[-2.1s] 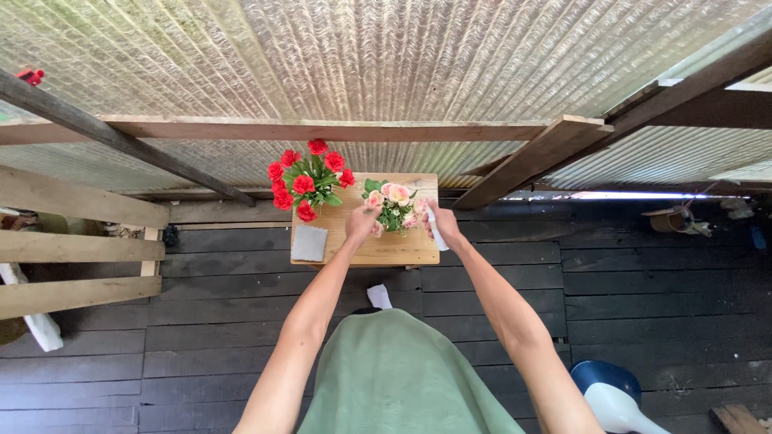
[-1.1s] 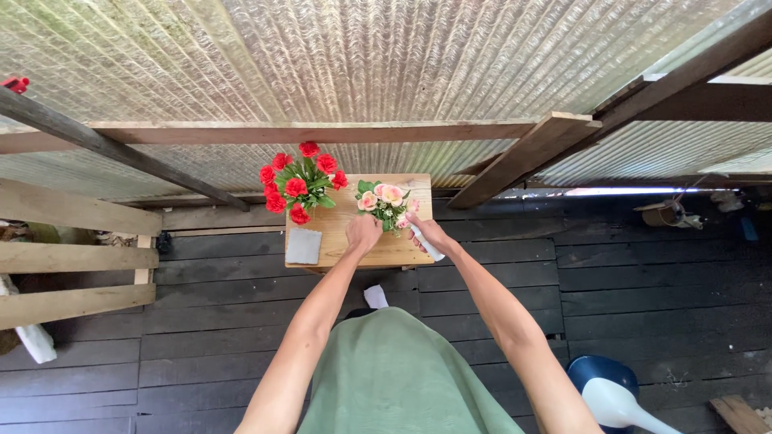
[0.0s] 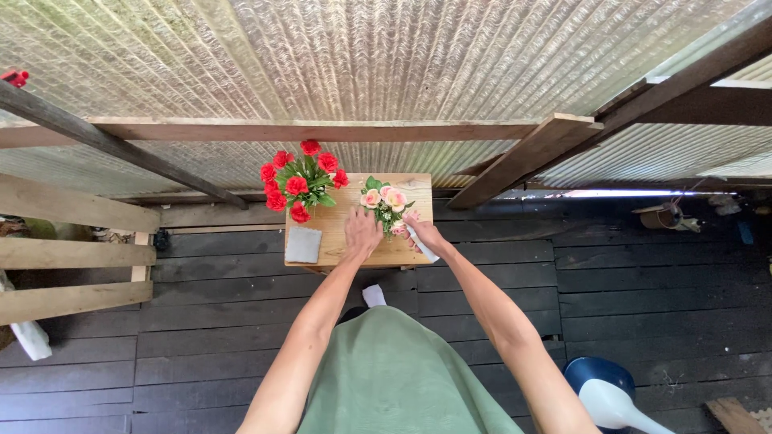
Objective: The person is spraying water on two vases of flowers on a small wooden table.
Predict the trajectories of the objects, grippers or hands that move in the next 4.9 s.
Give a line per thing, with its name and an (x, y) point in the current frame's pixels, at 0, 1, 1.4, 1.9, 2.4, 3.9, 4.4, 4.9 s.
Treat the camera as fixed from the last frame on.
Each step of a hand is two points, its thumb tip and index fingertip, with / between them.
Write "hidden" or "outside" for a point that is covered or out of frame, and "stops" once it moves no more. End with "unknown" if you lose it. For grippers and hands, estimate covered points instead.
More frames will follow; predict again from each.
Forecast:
small white spray bottle: (422, 244) (420, 243) (421, 239) (423, 238) (427, 235) (432, 251) (434, 245) (437, 236)
left hand: (380, 224)/(372, 221) (380, 228)/(375, 225) (374, 225)/(373, 220) (366, 224)/(369, 219) (369, 225)/(371, 223) (387, 242)/(386, 241) (390, 234)/(388, 229) (363, 245)/(362, 243)
right hand: (400, 218)/(402, 237) (400, 215)/(400, 235) (407, 210)/(405, 230) (410, 207)/(406, 228) (415, 202)/(411, 223) (406, 230)/(415, 250) (417, 216)/(418, 237) (426, 202)/(424, 227)

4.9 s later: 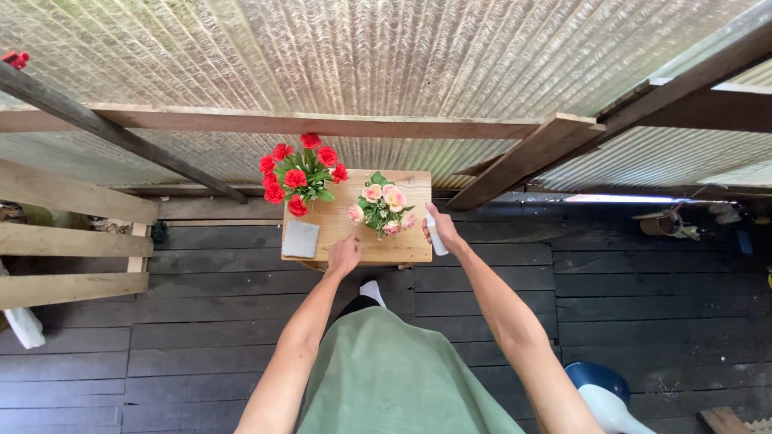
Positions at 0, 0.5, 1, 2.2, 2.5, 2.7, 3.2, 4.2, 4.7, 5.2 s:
small white spray bottle: (435, 236) (430, 231) (431, 225) (430, 226) (430, 225) (430, 226) (430, 225) (412, 241) (415, 249) (412, 252)
left hand: (361, 244)/(359, 242) (369, 221)/(378, 227) (374, 218)/(389, 224) (364, 219)/(389, 230) (362, 235)/(387, 234) (371, 221)/(393, 223) (371, 221)/(393, 224) (362, 217)/(357, 217) (366, 215)/(368, 210) (365, 222)/(368, 216)
right hand: (425, 202)/(422, 226) (420, 199)/(414, 225) (420, 195)/(417, 219) (415, 198)/(414, 220) (415, 196)/(414, 218) (417, 196)/(415, 219) (417, 196)/(415, 219) (383, 226)/(393, 242) (382, 230)/(395, 248) (389, 224)/(396, 245)

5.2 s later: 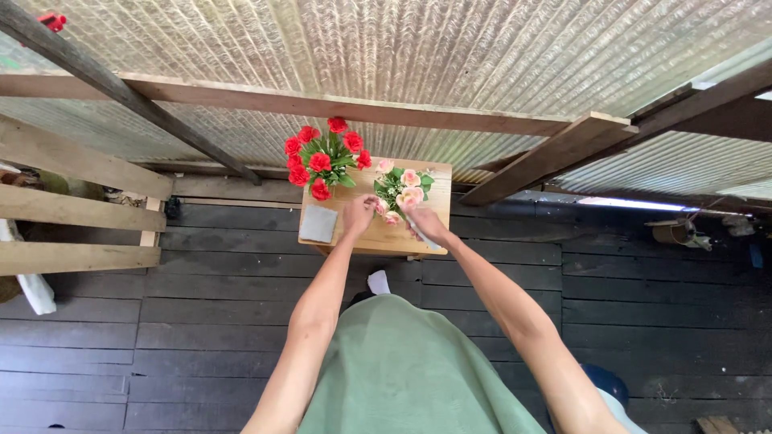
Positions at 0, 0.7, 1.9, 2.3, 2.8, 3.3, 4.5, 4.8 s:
left hand: (375, 204)/(379, 198) (376, 211)/(377, 203) (372, 206)/(369, 202) (373, 210)/(366, 214) (373, 213)/(370, 216) (373, 212)/(373, 215) (353, 223)/(350, 228) (342, 217)/(349, 219)
right hand: (400, 206)/(406, 227) (398, 218)/(407, 238) (402, 204)/(409, 226) (404, 192)/(404, 215) (404, 196)/(407, 217) (398, 216)/(409, 235) (406, 235)/(420, 250) (409, 217)/(417, 236)

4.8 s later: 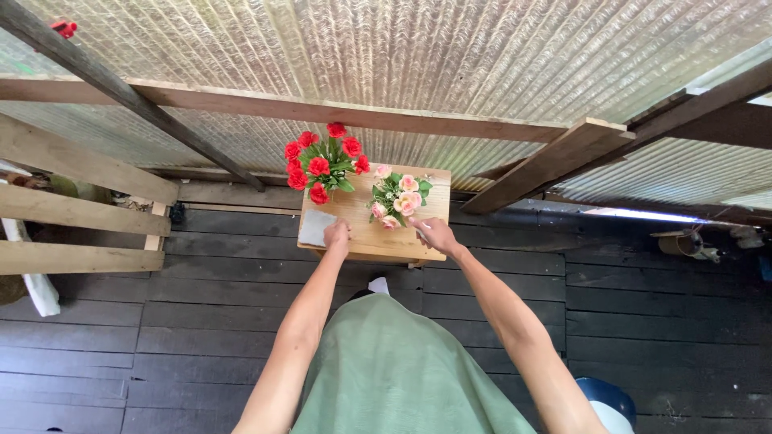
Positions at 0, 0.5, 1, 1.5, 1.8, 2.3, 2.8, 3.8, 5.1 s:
left hand: (344, 220)/(351, 222) (372, 224)/(375, 225) (379, 225)/(379, 221) (380, 223)/(379, 222) (379, 222)/(379, 222) (380, 232)/(380, 226) (386, 231)/(381, 228) (387, 229)/(382, 233) (397, 224)/(384, 236)
right hand: (408, 220)/(416, 239) (407, 228)/(413, 246) (404, 227)/(410, 241) (409, 228)/(414, 243) (414, 219)/(417, 236) (425, 212)/(417, 228) (413, 220)/(409, 239) (416, 219)/(412, 237) (423, 216)/(416, 236)

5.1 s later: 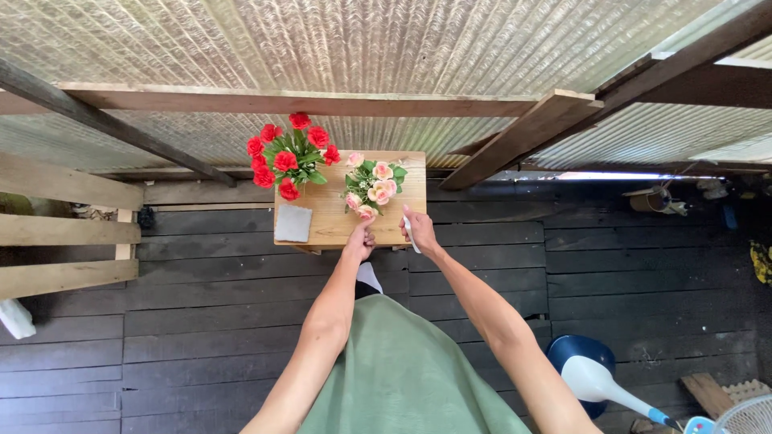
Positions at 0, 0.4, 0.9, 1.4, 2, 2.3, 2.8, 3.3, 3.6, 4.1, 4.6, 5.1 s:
left hand: (378, 215)/(366, 229) (380, 218)/(367, 229) (379, 218)/(368, 228) (381, 220)/(370, 226) (380, 217)/(370, 226) (380, 218)/(372, 226) (382, 218)/(375, 225) (379, 218)/(372, 224) (383, 216)/(374, 225) (379, 209)/(372, 223) (385, 218)/(373, 229) (350, 216)/(355, 216)

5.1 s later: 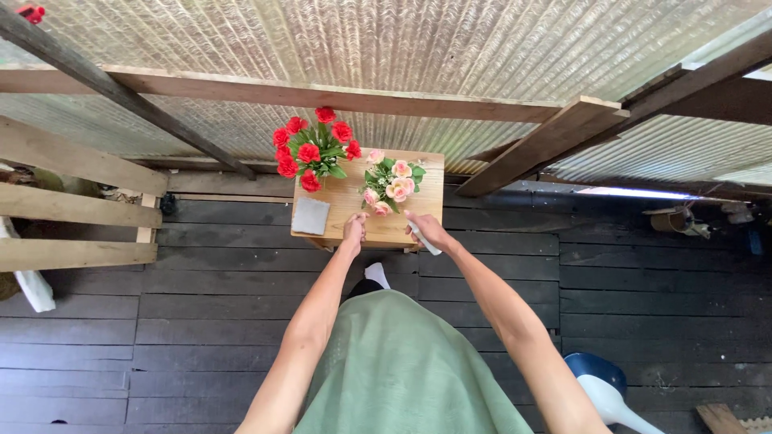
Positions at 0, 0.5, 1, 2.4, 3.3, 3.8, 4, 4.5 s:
small white spray bottle: (425, 239) (425, 237) (424, 222) (433, 238) stops
left hand: (363, 215)/(368, 214) (363, 211)/(367, 220) (372, 205)/(368, 208) (386, 180)/(386, 181) (386, 187)/(387, 182) (382, 188)/(383, 181) (381, 186)/(383, 179) (390, 188)/(391, 175)
right hand: (404, 212)/(406, 232) (398, 220)/(410, 236) (411, 191)/(409, 213) (420, 207)/(418, 230) (422, 212)/(418, 235) (424, 214)/(420, 237) (426, 214)/(422, 238) (425, 209)/(418, 232)

